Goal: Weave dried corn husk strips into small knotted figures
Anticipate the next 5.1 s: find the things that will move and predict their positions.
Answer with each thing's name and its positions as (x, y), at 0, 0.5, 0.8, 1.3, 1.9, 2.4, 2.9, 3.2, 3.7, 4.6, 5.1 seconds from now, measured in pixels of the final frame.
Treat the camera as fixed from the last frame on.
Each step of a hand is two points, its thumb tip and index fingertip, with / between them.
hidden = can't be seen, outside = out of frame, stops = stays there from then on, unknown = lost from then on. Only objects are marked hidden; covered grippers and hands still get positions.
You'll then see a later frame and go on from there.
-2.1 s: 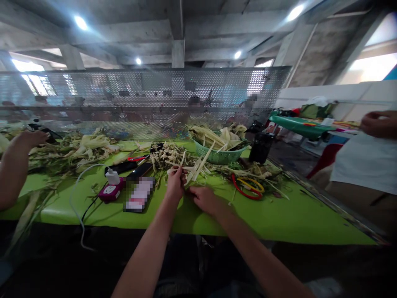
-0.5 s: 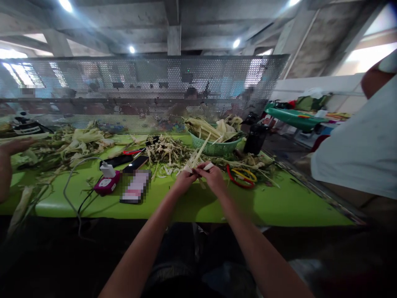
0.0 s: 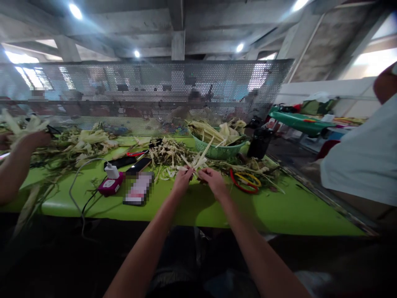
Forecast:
left hand: (195, 168)/(193, 174) (195, 173)/(193, 175) (197, 175)/(194, 177) (197, 170)/(193, 175) (193, 169)/(191, 174) (200, 172)/(198, 175) (200, 170)/(197, 174) (195, 168)/(192, 174) (198, 174)/(198, 175) (202, 175)/(202, 180) (200, 175)/(198, 180)
right hand: (200, 170)/(199, 175) (196, 174)/(194, 168) (198, 173)/(199, 174) (202, 172)/(200, 171) (198, 177)/(192, 173) (201, 170)/(202, 173) (202, 170)/(202, 173) (198, 172)/(197, 174) (199, 173)/(198, 172) (206, 169)/(205, 168) (201, 173)/(201, 171)

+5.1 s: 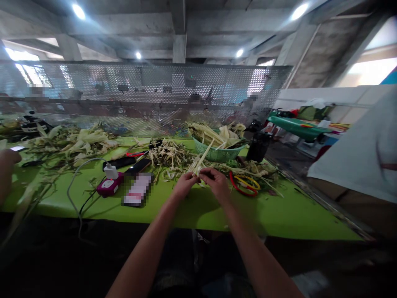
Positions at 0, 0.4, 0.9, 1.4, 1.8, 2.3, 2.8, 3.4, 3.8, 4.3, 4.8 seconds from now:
left hand: (200, 177)/(198, 182) (198, 180)/(195, 184) (196, 183)/(195, 185) (196, 182)/(198, 182) (197, 182)/(197, 183) (197, 179)/(196, 180) (187, 165)/(187, 167) (192, 167)/(190, 168) (190, 167)/(188, 170) (194, 169)/(191, 176) (198, 173)/(197, 178)
right hand: (201, 175)/(201, 173) (200, 176)/(199, 175) (199, 178)/(197, 178) (199, 177)/(196, 174) (199, 179)/(195, 173) (198, 179)/(194, 175) (189, 181)/(185, 177) (190, 177)/(189, 177) (196, 174)/(196, 172) (201, 171)/(201, 174) (200, 171)/(198, 173)

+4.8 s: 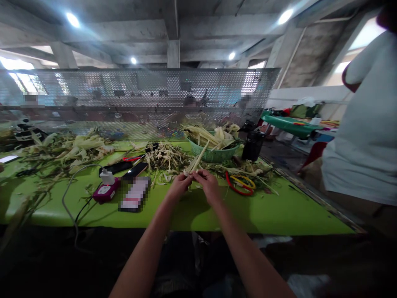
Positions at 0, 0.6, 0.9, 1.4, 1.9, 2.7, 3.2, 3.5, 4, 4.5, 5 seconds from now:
left hand: (194, 175)/(193, 180) (198, 181)/(200, 181) (204, 187)/(203, 191) (195, 174)/(196, 177) (194, 179)/(191, 178) (190, 172)/(190, 178) (188, 172)/(189, 171) (188, 171)/(189, 170) (190, 175)/(193, 173) (188, 171)/(189, 173) (190, 172)/(191, 176)
right hand: (196, 172)/(194, 174) (193, 177)/(193, 173) (199, 173)/(200, 174) (197, 172)/(196, 174) (200, 171)/(198, 172) (195, 174)/(196, 178) (198, 173)/(201, 170) (191, 177)/(192, 178) (194, 176)/(194, 178) (192, 180)/(189, 180) (195, 175)/(195, 171)

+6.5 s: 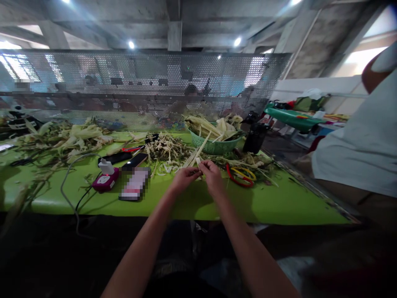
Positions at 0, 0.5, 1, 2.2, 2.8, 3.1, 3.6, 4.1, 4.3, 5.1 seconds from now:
left hand: (202, 174)/(202, 177) (194, 164)/(193, 168) (197, 168)/(197, 170) (195, 168)/(195, 165) (195, 166)/(194, 168) (198, 169)/(194, 172) (191, 162)/(192, 165) (197, 173)/(196, 173) (196, 174)/(197, 173) (199, 170)/(194, 167)

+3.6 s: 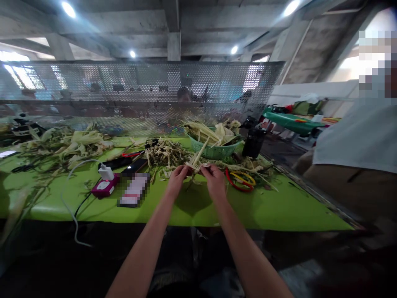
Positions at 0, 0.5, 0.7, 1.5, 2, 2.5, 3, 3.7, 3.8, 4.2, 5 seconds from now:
pale corn husk strips weaving: (195, 163) (195, 165) (195, 165) (195, 163) (193, 165) (193, 165) (190, 166) (192, 159) (192, 157) (193, 155) (195, 156)
left hand: (190, 168)/(191, 170) (196, 178)/(195, 178) (195, 179)/(196, 178) (197, 175)/(192, 172) (197, 173)/(195, 176) (196, 173)/(196, 175) (185, 166)/(185, 165) (188, 153)/(185, 155) (187, 150)/(184, 153) (189, 154)/(187, 158) (194, 160)/(193, 163)
right hand: (202, 167)/(201, 168) (204, 166)/(203, 167) (203, 166)/(202, 168) (200, 167)/(200, 168) (197, 169)/(197, 170) (196, 170)/(197, 171) (195, 169)/(194, 168) (194, 177)/(193, 179) (195, 179)/(194, 184) (198, 151)/(198, 150) (199, 156)/(198, 156)

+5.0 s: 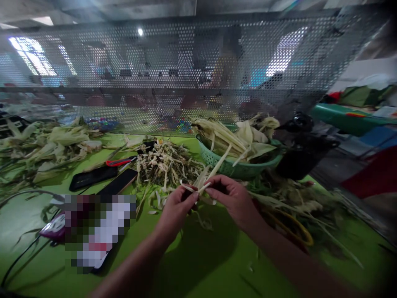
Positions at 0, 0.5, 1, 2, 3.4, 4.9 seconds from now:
right hand: (208, 188)/(208, 186) (207, 195)/(208, 193) (207, 194)/(204, 192) (208, 196)/(204, 195) (205, 192)/(209, 188) (207, 194)/(207, 195)

